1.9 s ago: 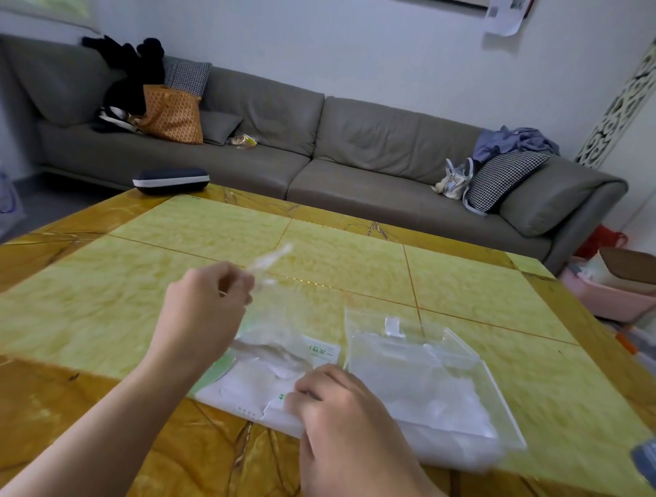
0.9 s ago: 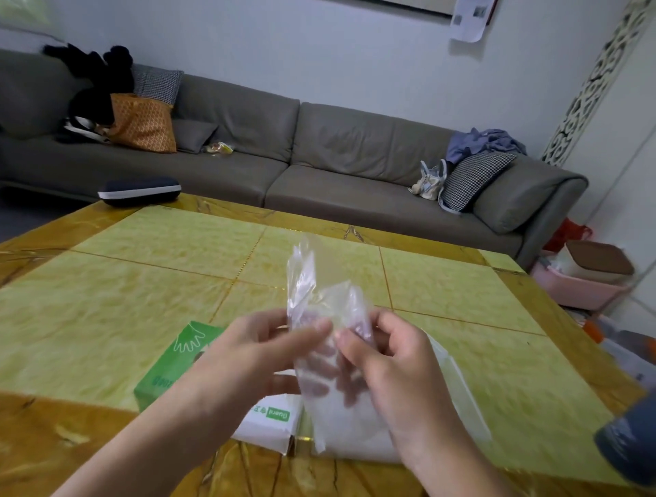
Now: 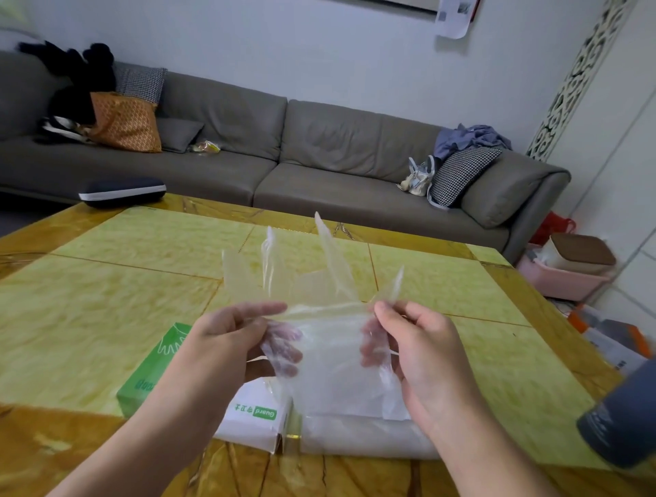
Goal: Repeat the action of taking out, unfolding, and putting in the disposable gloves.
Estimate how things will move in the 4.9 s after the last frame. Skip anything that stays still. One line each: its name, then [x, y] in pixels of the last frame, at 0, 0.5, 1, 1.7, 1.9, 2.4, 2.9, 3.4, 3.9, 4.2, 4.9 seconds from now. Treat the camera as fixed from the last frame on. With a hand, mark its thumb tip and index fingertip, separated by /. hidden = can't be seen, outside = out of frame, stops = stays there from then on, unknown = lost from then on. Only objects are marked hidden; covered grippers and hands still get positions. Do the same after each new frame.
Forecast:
clear disposable plastic glove: [326, 338] [330, 328] [393, 374] [405, 394] [393, 402] [375, 399] [376, 399] hidden hidden hidden hidden
clear disposable plastic glove: hidden hidden hidden hidden hidden hidden hidden hidden [241, 380] [234, 363] [259, 364]
left hand: [257, 325]/[284, 314] [303, 331]/[302, 303] [373, 343]/[397, 346] [382, 424]/[384, 394] [384, 415]/[375, 397] [352, 406]/[357, 405] [351, 384]/[388, 381] [209, 357]/[226, 375] [212, 363]/[239, 369] [217, 324]/[230, 333] [256, 336]/[255, 348]
right hand: [378, 309]/[370, 315] [381, 321]/[379, 320] [414, 350]/[415, 355] [427, 349]/[443, 362] [414, 363]/[411, 369] [388, 400]/[386, 408] [396, 400]/[383, 392] [289, 410]/[263, 387] [258, 455]/[240, 455] [260, 451]/[246, 440] [262, 451]/[247, 418]

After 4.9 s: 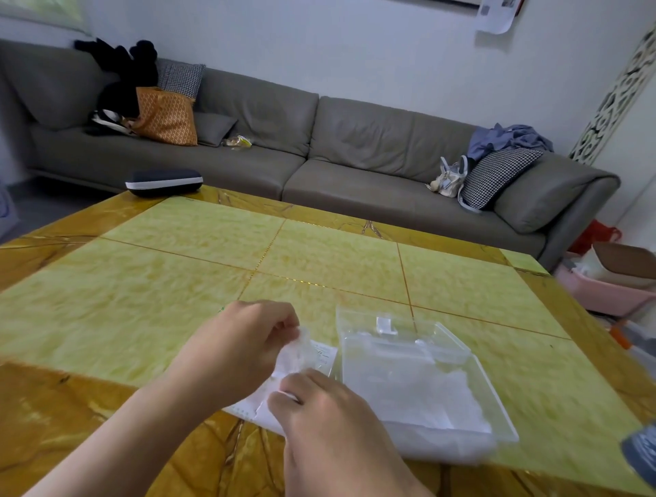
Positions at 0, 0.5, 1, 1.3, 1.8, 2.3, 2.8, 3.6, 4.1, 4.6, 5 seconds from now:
clear disposable plastic glove: [295, 354] [279, 309] [337, 306] [348, 318] [358, 331] [368, 340] [366, 338] [390, 328] [430, 387] [429, 391] [438, 392]
left hand: [293, 327]/[292, 338] [253, 258]/[274, 267] [285, 267]/[337, 284] [352, 349]/[348, 339] [332, 347]/[332, 333] [353, 345]/[343, 334] [331, 325]/[333, 325] [335, 302]/[324, 271] [404, 383]/[419, 380] [390, 404]/[409, 372] [397, 407]/[414, 386]
right hand: [296, 438]/[281, 406] [305, 397]/[291, 382] [358, 329]/[368, 347] [373, 331]/[383, 347] [393, 326]/[390, 294] [404, 319]/[400, 309] [406, 323]/[401, 310] [461, 337]/[450, 342] [455, 364]/[461, 382] [462, 378]/[460, 369] [481, 382]/[483, 378]

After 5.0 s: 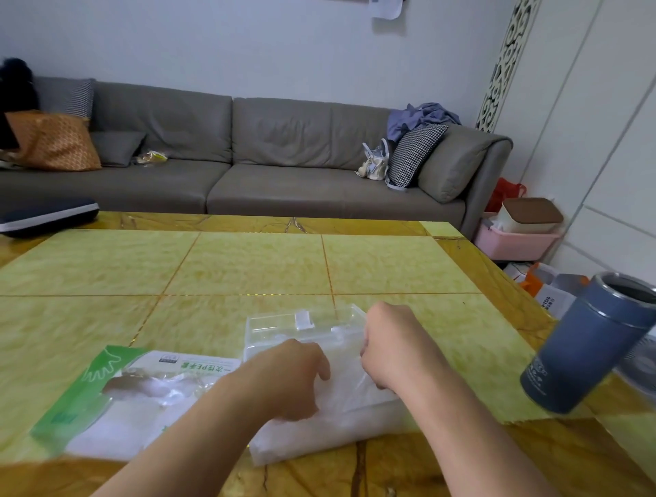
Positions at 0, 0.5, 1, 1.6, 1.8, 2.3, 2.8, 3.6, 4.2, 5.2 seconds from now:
clear disposable plastic glove: [345, 377] [322, 395] [329, 385] [326, 390] hidden hidden hidden hidden hidden hidden
clear disposable plastic glove: hidden hidden hidden hidden hidden hidden hidden hidden [165, 389] [128, 344]
left hand: [308, 402]/[328, 376] [328, 402]/[320, 392] [314, 401]/[318, 392] [305, 370]/[322, 369] [231, 328]/[240, 335] [163, 381]/[170, 374] [183, 386]/[134, 397] [181, 389]/[139, 398] [154, 346]/[150, 364] [86, 315]/[124, 308]
right hand: [384, 356]/[379, 354] [336, 385]/[337, 392] [329, 407]/[327, 395] [346, 387]/[330, 370] [345, 358]/[327, 357] [188, 456]/[182, 447] [191, 469]/[179, 467] [187, 455]/[171, 445] [183, 461]/[152, 435] [187, 452]/[152, 420]

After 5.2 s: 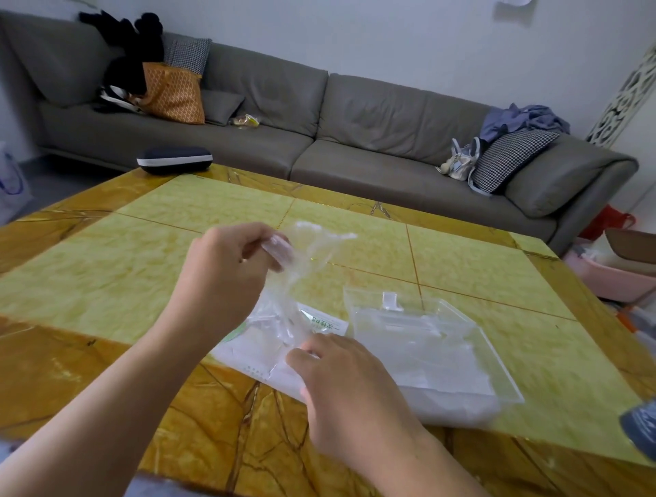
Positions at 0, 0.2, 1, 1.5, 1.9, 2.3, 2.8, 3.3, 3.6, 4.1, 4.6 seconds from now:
clear disposable plastic glove: [287, 282] [285, 257] [304, 252] [359, 287] [389, 302] [399, 282] [447, 324] [437, 357] [442, 367] [429, 387] [408, 375]
left hand: [259, 250]/[291, 250] [257, 213]/[274, 222] [262, 211]/[283, 213] [345, 300]/[348, 290] [355, 295]/[370, 298] [374, 286]/[381, 286] [425, 316]/[456, 309] [412, 368]/[414, 354] [414, 391]/[414, 368] [416, 383]/[415, 371] [393, 372]/[412, 354]
right hand: [312, 385]/[286, 350] [306, 383]/[285, 350] [367, 312]/[368, 263] [413, 279]/[404, 290] [443, 278]/[429, 279] [432, 306]/[428, 283] [470, 321]/[475, 331] [469, 336]/[465, 351] [496, 366]/[486, 370] [453, 366]/[449, 368] [450, 390]/[427, 373]

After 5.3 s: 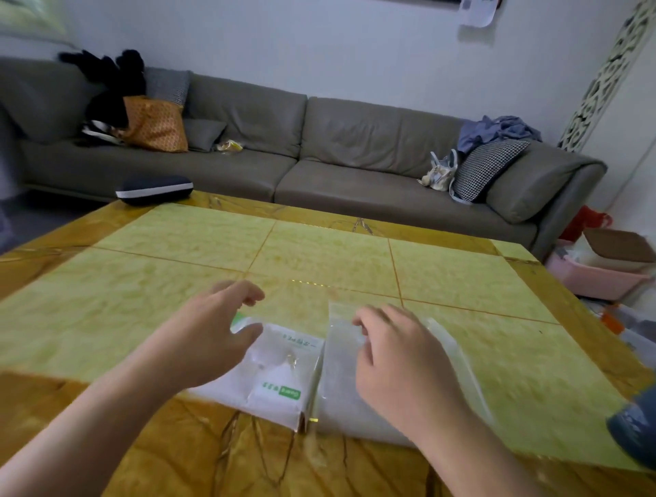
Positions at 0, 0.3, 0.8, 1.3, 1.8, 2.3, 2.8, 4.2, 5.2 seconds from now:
clear disposable plastic glove: hidden [259, 341] [255, 342] [270, 334] [244, 274] [261, 305] [318, 349] [413, 379] [388, 392]
left hand: [261, 324]/[268, 298] [249, 323]/[246, 331] [273, 339]/[266, 336] [268, 311]/[264, 321] [221, 237]/[234, 251] [245, 260]/[270, 258] [304, 313]/[318, 304] [381, 400]/[381, 393] [379, 393]/[383, 387]
right hand: [373, 342]/[351, 320] [284, 386]/[265, 373] [276, 399]/[261, 365] [283, 397]/[269, 378] [279, 400]/[268, 378] [291, 339]/[301, 321] [351, 335]/[358, 321] [426, 341]/[453, 353] [401, 408]/[394, 397]

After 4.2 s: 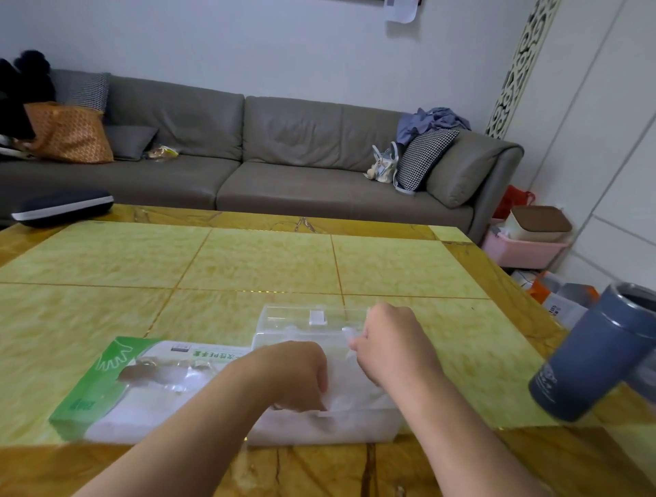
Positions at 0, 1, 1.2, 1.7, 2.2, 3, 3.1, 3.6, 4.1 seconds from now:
clear disposable plastic glove: [345, 377] [324, 394] [325, 394] [332, 405] [330, 398] hidden hidden hidden hidden
clear disposable plastic glove: hidden hidden hidden hidden hidden hidden hidden [179, 384] [173, 369]
left hand: [314, 404]/[317, 396] [311, 397]/[319, 390] [308, 392]/[316, 383] [310, 388]/[317, 396] [306, 368]/[323, 376] [111, 398]/[184, 393] [120, 392]/[168, 397] [172, 367]/[173, 369] [162, 327]/[166, 334]
right hand: [358, 336]/[379, 345] [337, 408]/[332, 398] [339, 405]/[335, 405] [343, 389]/[337, 384] [344, 378]/[335, 394] [200, 451]/[192, 450] [205, 451]/[192, 450] [206, 450]/[175, 421] [205, 454]/[182, 433]

